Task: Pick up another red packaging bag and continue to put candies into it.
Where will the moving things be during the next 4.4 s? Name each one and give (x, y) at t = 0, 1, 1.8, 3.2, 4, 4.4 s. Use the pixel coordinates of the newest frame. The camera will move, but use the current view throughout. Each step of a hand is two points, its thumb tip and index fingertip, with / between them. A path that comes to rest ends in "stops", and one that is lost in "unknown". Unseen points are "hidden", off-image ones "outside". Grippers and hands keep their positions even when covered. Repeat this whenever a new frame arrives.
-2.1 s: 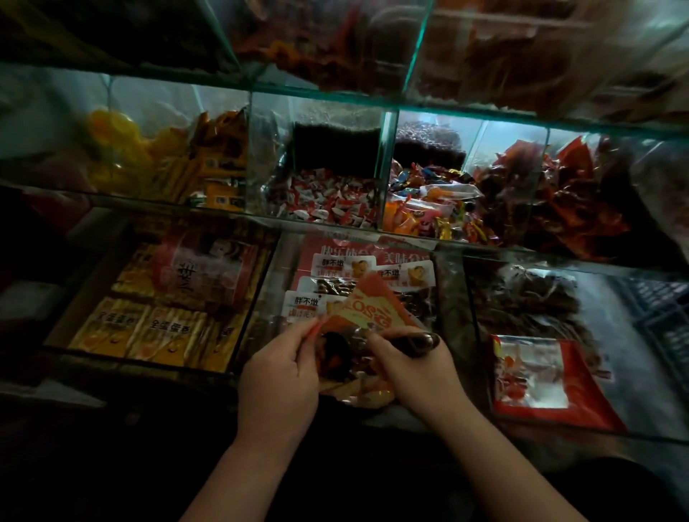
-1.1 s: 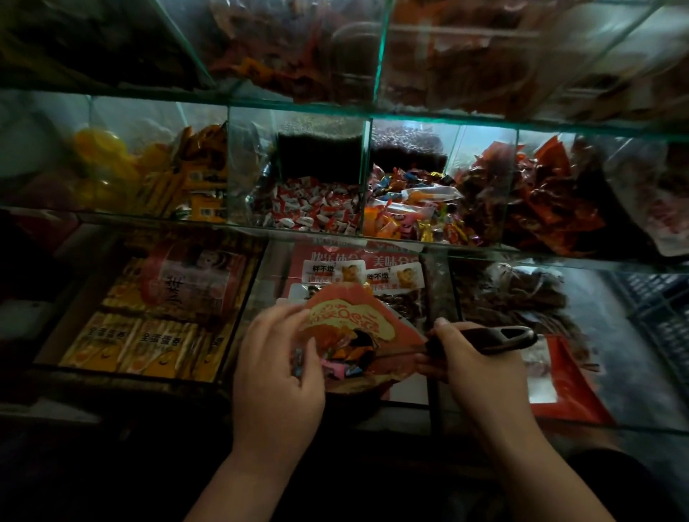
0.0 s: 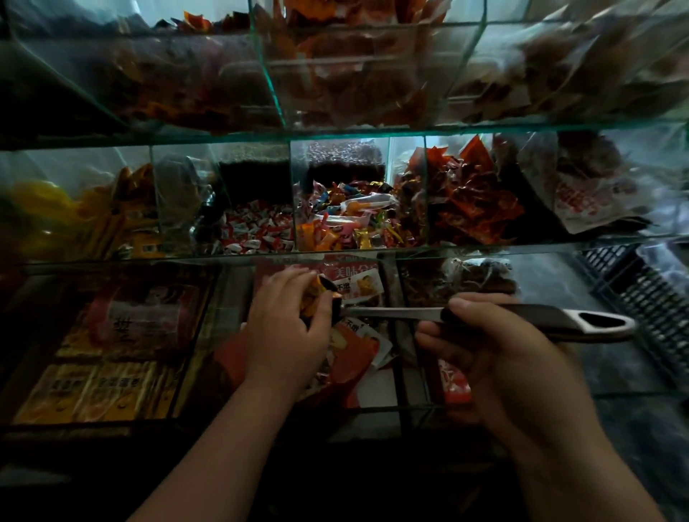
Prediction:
black-handled metal ladle: (447, 315) (415, 258) (348, 359) (336, 365) (376, 346) (411, 346)
red-orange candy bag: (328, 361) (328, 361) (328, 361) (283, 360) (308, 362) (320, 366)
left hand: (326, 288)/(315, 273) (349, 253)/(320, 206) (238, 362)/(215, 327) (206, 360)/(221, 356) (246, 349)/(247, 331) (310, 341)/(307, 319)
right hand: (446, 306)/(451, 311) (404, 265)/(402, 265) (343, 361)/(339, 356) (337, 343)/(329, 354) (394, 323)/(387, 330) (397, 346)/(407, 334)

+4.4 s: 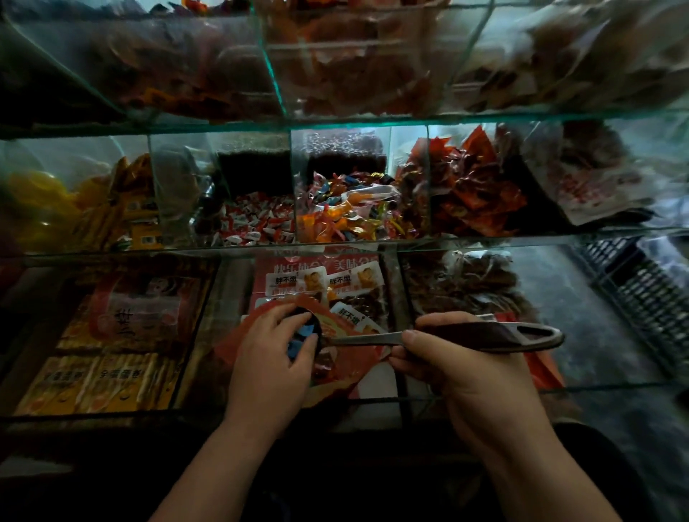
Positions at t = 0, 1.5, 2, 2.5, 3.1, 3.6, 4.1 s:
black-handled metal ladle: (415, 337) (417, 256) (382, 339) (308, 347) (340, 331) (345, 355) (364, 344)
red-orange candy bag: (323, 355) (323, 355) (323, 355) (302, 353) (332, 335) (311, 348) (310, 351)
left hand: (312, 332)/(309, 311) (357, 211)/(347, 191) (247, 325)/(240, 308) (254, 330)/(261, 329) (274, 330)/(283, 328) (252, 331)/(258, 338) (236, 326)/(241, 334)
right hand: (400, 338)/(411, 325) (409, 271)/(402, 267) (373, 353)/(372, 328) (302, 362)/(293, 344) (331, 335)/(327, 339) (344, 334)/(335, 343) (385, 321)/(371, 334)

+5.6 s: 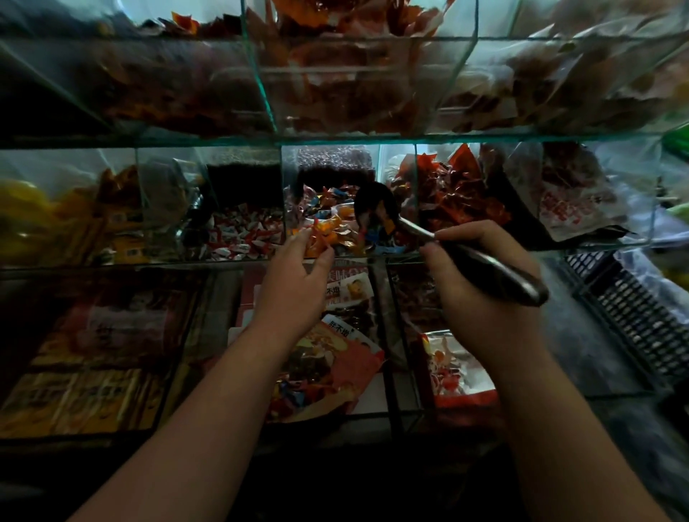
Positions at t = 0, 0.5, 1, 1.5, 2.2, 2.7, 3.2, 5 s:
black-handled metal ladle: (441, 241) (418, 286) (388, 343) (282, 378) (323, 363) (357, 353) (393, 346) (361, 345)
red-orange candy bag: (318, 371) (318, 371) (318, 371) (282, 361) (269, 372) (279, 374) (290, 378) (290, 378)
left hand: (329, 245)/(310, 223) (330, 252)/(313, 223) (258, 336)/(234, 296) (212, 352)/(221, 370) (186, 361)/(199, 351) (244, 354)/(243, 332) (280, 332)/(266, 311) (241, 319)/(241, 296)

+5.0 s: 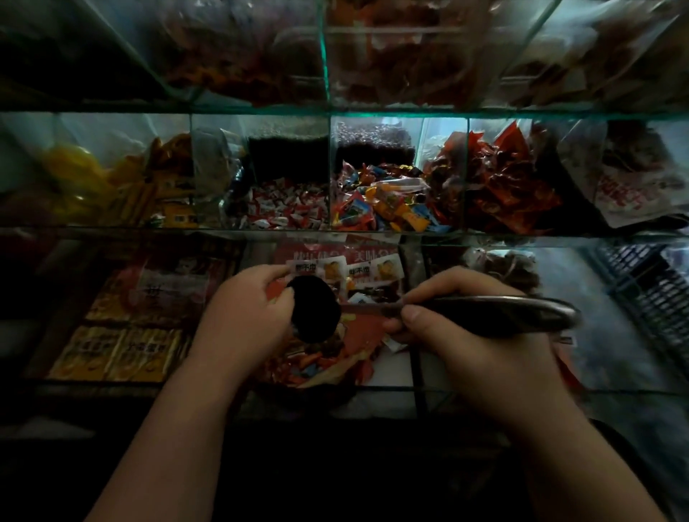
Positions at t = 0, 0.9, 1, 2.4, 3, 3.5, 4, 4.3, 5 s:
black-handled metal ladle: (418, 311) (321, 345) (332, 340) (443, 309) (495, 198) (479, 221) (447, 277) (346, 323) (321, 340)
red-orange candy bag: (321, 350) (298, 333) (298, 336) (337, 340) (337, 340) (337, 340) (337, 340) (313, 341) (305, 351)
left hand: (288, 285)/(287, 264) (245, 344)/(241, 359) (239, 348)/(233, 358) (338, 286)/(332, 268) (399, 188)/(387, 168) (394, 213)/(388, 188) (306, 285)/(280, 246) (265, 322)/(261, 297) (242, 339)/(246, 331)
right hand: (397, 299)/(400, 303) (310, 338)/(307, 333) (327, 330)/(327, 331) (429, 315)/(443, 295) (492, 194)/(498, 187) (474, 241)/(466, 214) (436, 283)/(431, 282) (338, 322)/(332, 325) (314, 332)/(309, 339)

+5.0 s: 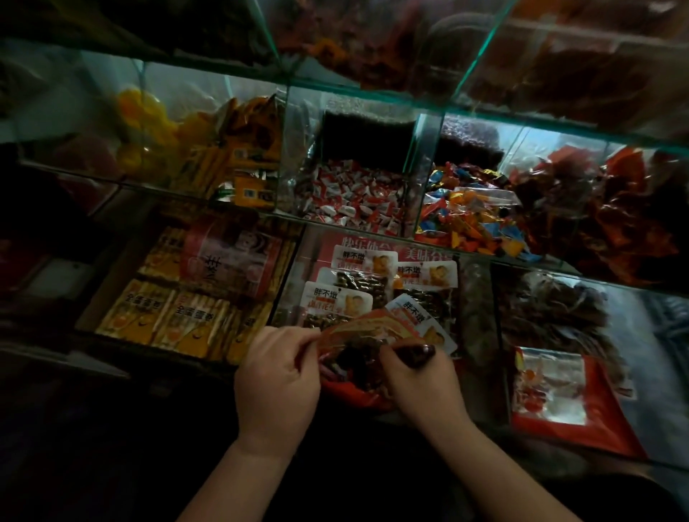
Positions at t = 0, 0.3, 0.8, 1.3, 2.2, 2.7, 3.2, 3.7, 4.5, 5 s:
black-handled metal ladle: (388, 356) (399, 360) (424, 366) (476, 370) (647, 366) (660, 228) (661, 269) (553, 382) (370, 367) (424, 355)
red-orange candy bag: (358, 355) (363, 355) (372, 358) (378, 340) (383, 350) (383, 350) (383, 350) (383, 350) (363, 338) (369, 336)
left hand: (311, 343)/(318, 337) (311, 335)/(316, 329) (318, 334)/(324, 329) (371, 343)/(376, 330) (451, 269)/(437, 250) (498, 197)/(472, 172) (477, 232)/(469, 188) (351, 314)/(344, 283) (317, 328)/(326, 319) (325, 320)/(332, 314)
right hand: (381, 345)/(376, 354) (406, 342)/(403, 339) (429, 351)/(427, 344) (499, 354)/(487, 364) (626, 350)/(655, 355) (676, 222)/(684, 224) (643, 283)/(656, 264) (528, 372)/(541, 387) (359, 353)/(351, 353) (429, 333)/(420, 341)

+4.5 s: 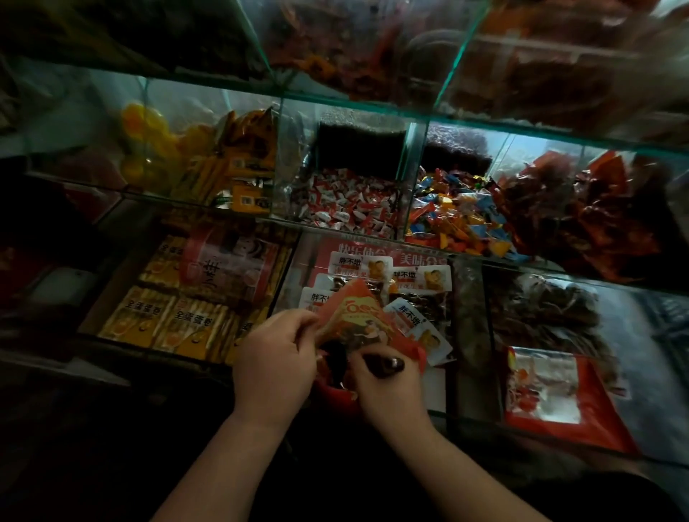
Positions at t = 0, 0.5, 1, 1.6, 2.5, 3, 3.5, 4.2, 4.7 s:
black-handled metal ladle: (363, 364) (414, 350) (485, 352) (552, 360) (542, 201) (564, 253) (607, 354) (364, 358) (374, 352)
red-orange candy bag: (357, 339) (363, 336) (373, 345) (383, 351) (383, 351) (383, 351) (383, 351) (357, 328) (345, 342)
left hand: (311, 325)/(319, 317) (318, 317)/(324, 312) (349, 316)/(337, 285) (401, 307)/(392, 285) (445, 220)/(432, 166) (445, 233)/(419, 178) (381, 316)/(374, 279) (300, 354)/(316, 308) (291, 335)/(298, 300)
right hand: (352, 350)/(344, 350) (418, 329)/(410, 337) (505, 332)/(500, 345) (536, 349)/(555, 352) (534, 202)/(539, 197) unknown

